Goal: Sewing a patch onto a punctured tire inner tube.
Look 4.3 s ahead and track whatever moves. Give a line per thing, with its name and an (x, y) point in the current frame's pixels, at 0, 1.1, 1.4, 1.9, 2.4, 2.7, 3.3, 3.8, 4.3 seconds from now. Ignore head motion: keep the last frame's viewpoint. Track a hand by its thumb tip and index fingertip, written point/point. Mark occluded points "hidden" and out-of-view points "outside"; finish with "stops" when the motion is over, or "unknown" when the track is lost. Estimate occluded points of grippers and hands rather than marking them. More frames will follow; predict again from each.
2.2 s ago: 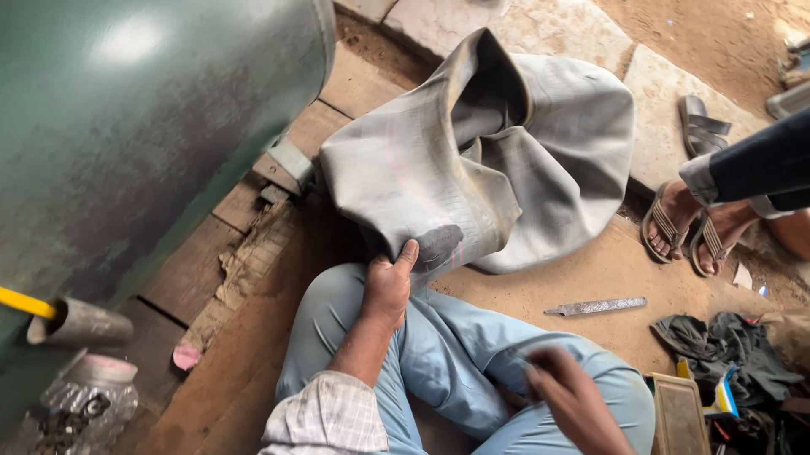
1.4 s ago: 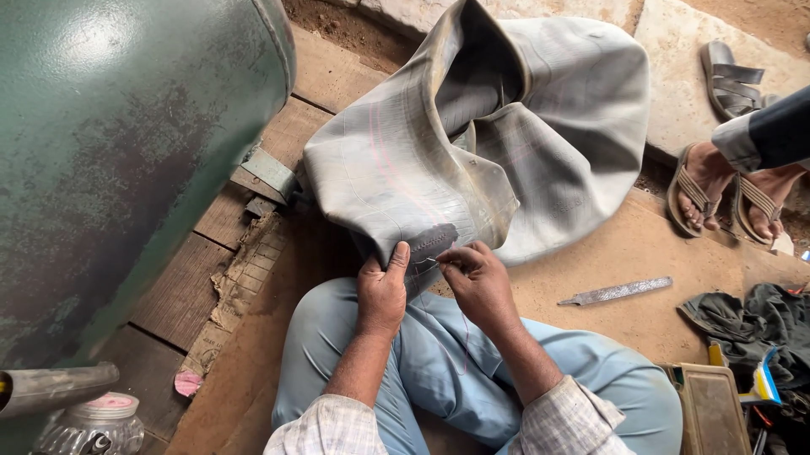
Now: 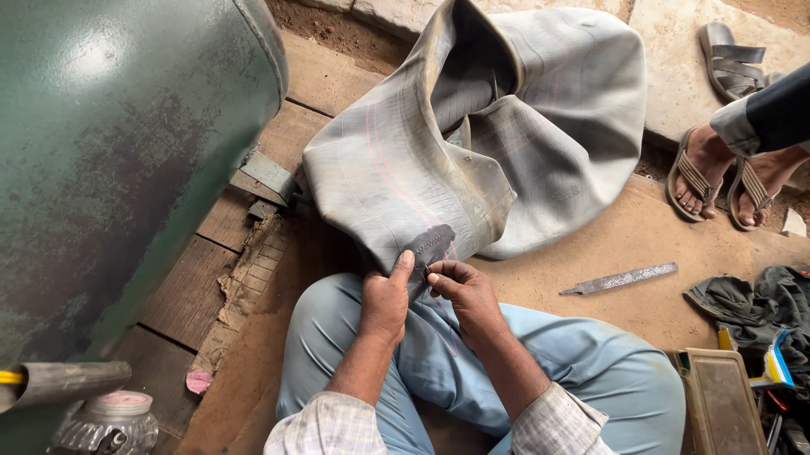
sewing needle with pink thread: (427, 269) (423, 271) (423, 269) (427, 283) hidden hidden hidden (432, 224) hidden
left hand: (407, 253)/(409, 248) (416, 263)/(418, 256) (416, 263)/(418, 256) (409, 261)/(415, 257) (412, 261)/(418, 269) (415, 264)/(419, 265) (415, 266)/(423, 265) (413, 267)/(420, 261) (422, 268)/(420, 257)
right hand: (430, 278)/(428, 272) (427, 280)/(425, 272) (425, 277)/(423, 272) (429, 286)/(432, 287) (429, 286)/(437, 287) (429, 288)/(436, 287) (424, 265)/(429, 260) (438, 209)/(436, 211) (648, 71)/(637, 84)

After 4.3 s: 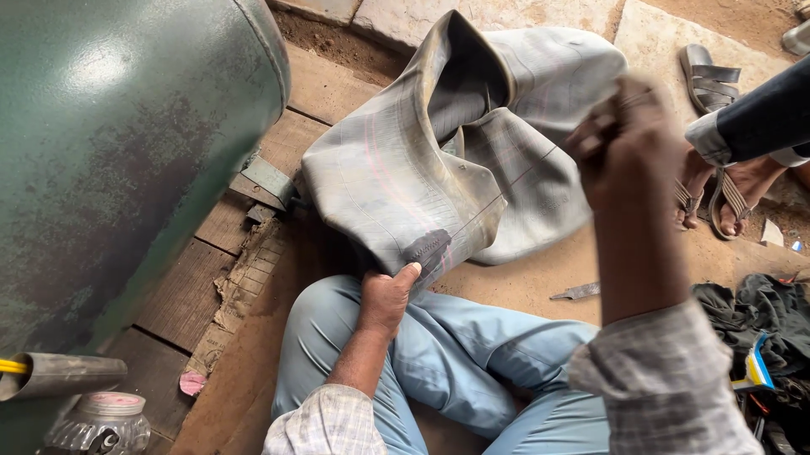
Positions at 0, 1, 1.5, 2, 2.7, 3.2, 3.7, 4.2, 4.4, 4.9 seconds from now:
left hand: (417, 266)/(415, 256) (402, 250)/(410, 250) (400, 251)/(406, 250) (404, 251)/(409, 249) (407, 251)/(408, 248) (409, 254)/(410, 249) (415, 263)/(414, 252) (420, 264)/(419, 254) (420, 265)/(417, 253) (414, 257)/(416, 247)
right hand: (627, 79)/(617, 91) (419, 294)/(423, 288) (417, 304)/(423, 300) (466, 255)/(467, 232) (454, 261)/(457, 252) (473, 236)/(467, 237) (425, 167)/(427, 181) (430, 141)/(437, 152) (439, 135)/(446, 148) (459, 180)/(455, 183)

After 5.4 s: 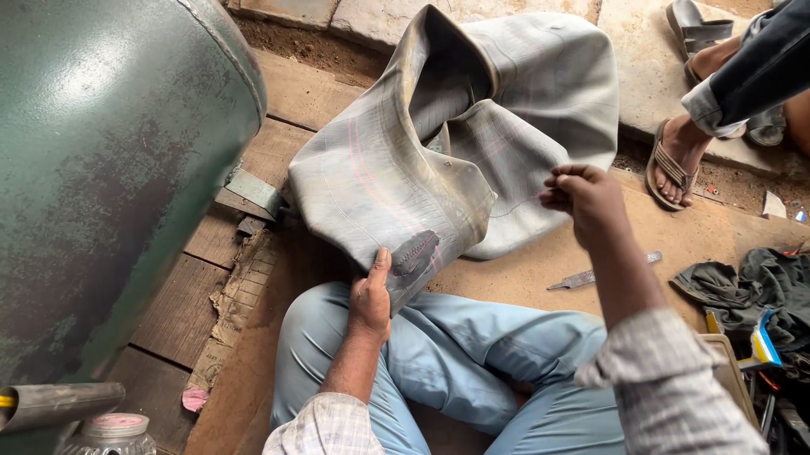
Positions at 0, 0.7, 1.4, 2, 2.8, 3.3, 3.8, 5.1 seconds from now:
sewing needle with pink thread: (422, 219) (422, 272) (419, 270) (421, 263) (421, 265) (406, 261) (407, 252) hidden
left hand: (382, 251)/(397, 252) (374, 251)/(393, 253) (376, 252)/(395, 254) (379, 252)/(396, 251) (377, 250)/(398, 254) (378, 251)/(395, 252) (414, 283)/(407, 261) (412, 277)/(405, 262)
right hand: (556, 181)/(551, 176) (434, 278)/(431, 274) (431, 277)/(429, 273) (430, 263)/(427, 256) (431, 259)/(438, 237) (412, 255)/(414, 241) (408, 249)/(409, 248) (407, 250)/(409, 250)

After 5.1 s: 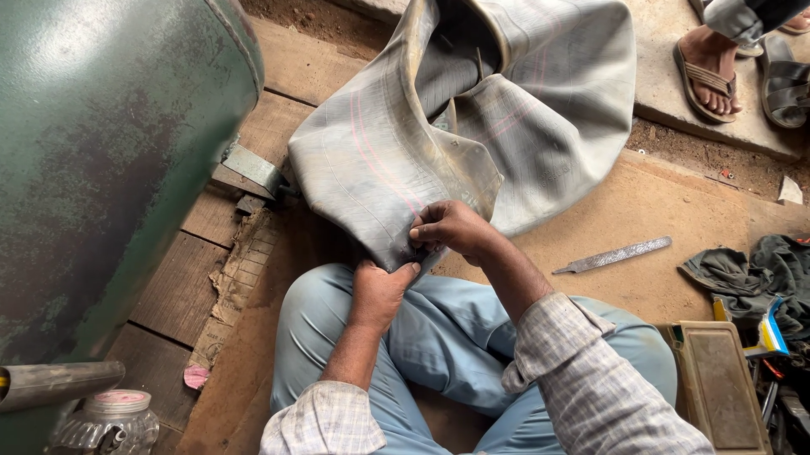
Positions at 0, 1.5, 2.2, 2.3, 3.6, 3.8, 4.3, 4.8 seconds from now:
left hand: (417, 266)/(410, 249) (418, 267)/(412, 250) (415, 270)/(415, 258) (414, 269)/(412, 253) (404, 248)/(411, 250) stops
right hand: (412, 237)/(414, 237) (413, 240)/(415, 236) (415, 250)/(417, 245) (416, 247)/(417, 243) (438, 276)/(440, 275) (454, 244)/(450, 242) (590, 271)/(576, 279) (679, 333)/(643, 301)

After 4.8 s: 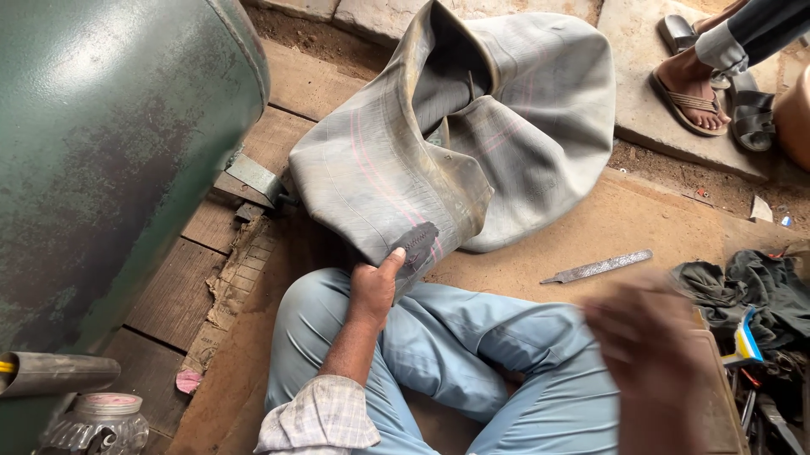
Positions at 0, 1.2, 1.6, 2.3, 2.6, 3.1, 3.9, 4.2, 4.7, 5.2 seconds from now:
sewing needle with pink thread: hidden (416, 258) hidden hidden hidden hidden hidden hidden hidden (435, 277)
left hand: (400, 250)/(403, 247) (394, 242)/(407, 243) (395, 242)/(409, 246) (408, 259)/(414, 257) (408, 259)/(410, 253) (403, 256)/(407, 250) (402, 256)/(406, 248) (403, 258)/(407, 251) (406, 259)/(413, 262) (406, 258)/(409, 256)
right hand: (655, 319)/(623, 292) (426, 262)/(426, 258) (425, 257)/(426, 251) (418, 250)/(421, 243) (417, 245)/(421, 242) (434, 285)/(432, 288) (437, 296)/(437, 297) (434, 299)/(431, 301) (447, 254)/(442, 253) (443, 284)/(442, 285)

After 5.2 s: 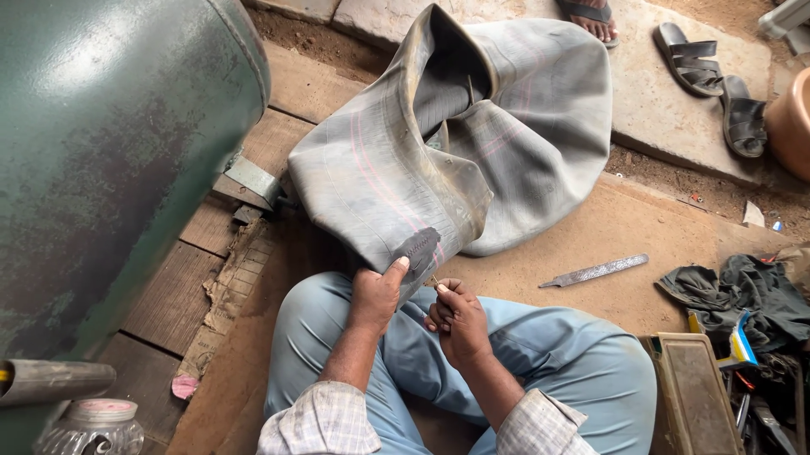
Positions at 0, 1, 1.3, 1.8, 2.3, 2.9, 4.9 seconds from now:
grey rubber inner tube: (448, 144) (454, 159) (454, 159) (454, 159) (454, 159) (429, 187) (426, 140)
left hand: (405, 261)/(407, 259) (409, 278)/(375, 266) (492, 331)/(491, 309) (353, 272)/(373, 265) (376, 299)/(387, 301) (389, 299)/(388, 313) (350, 167)/(351, 169)
right hand: (441, 288)/(440, 288) (573, 355)/(572, 349) (483, 336)/(484, 326) outside outside outside/(738, 428) unknown

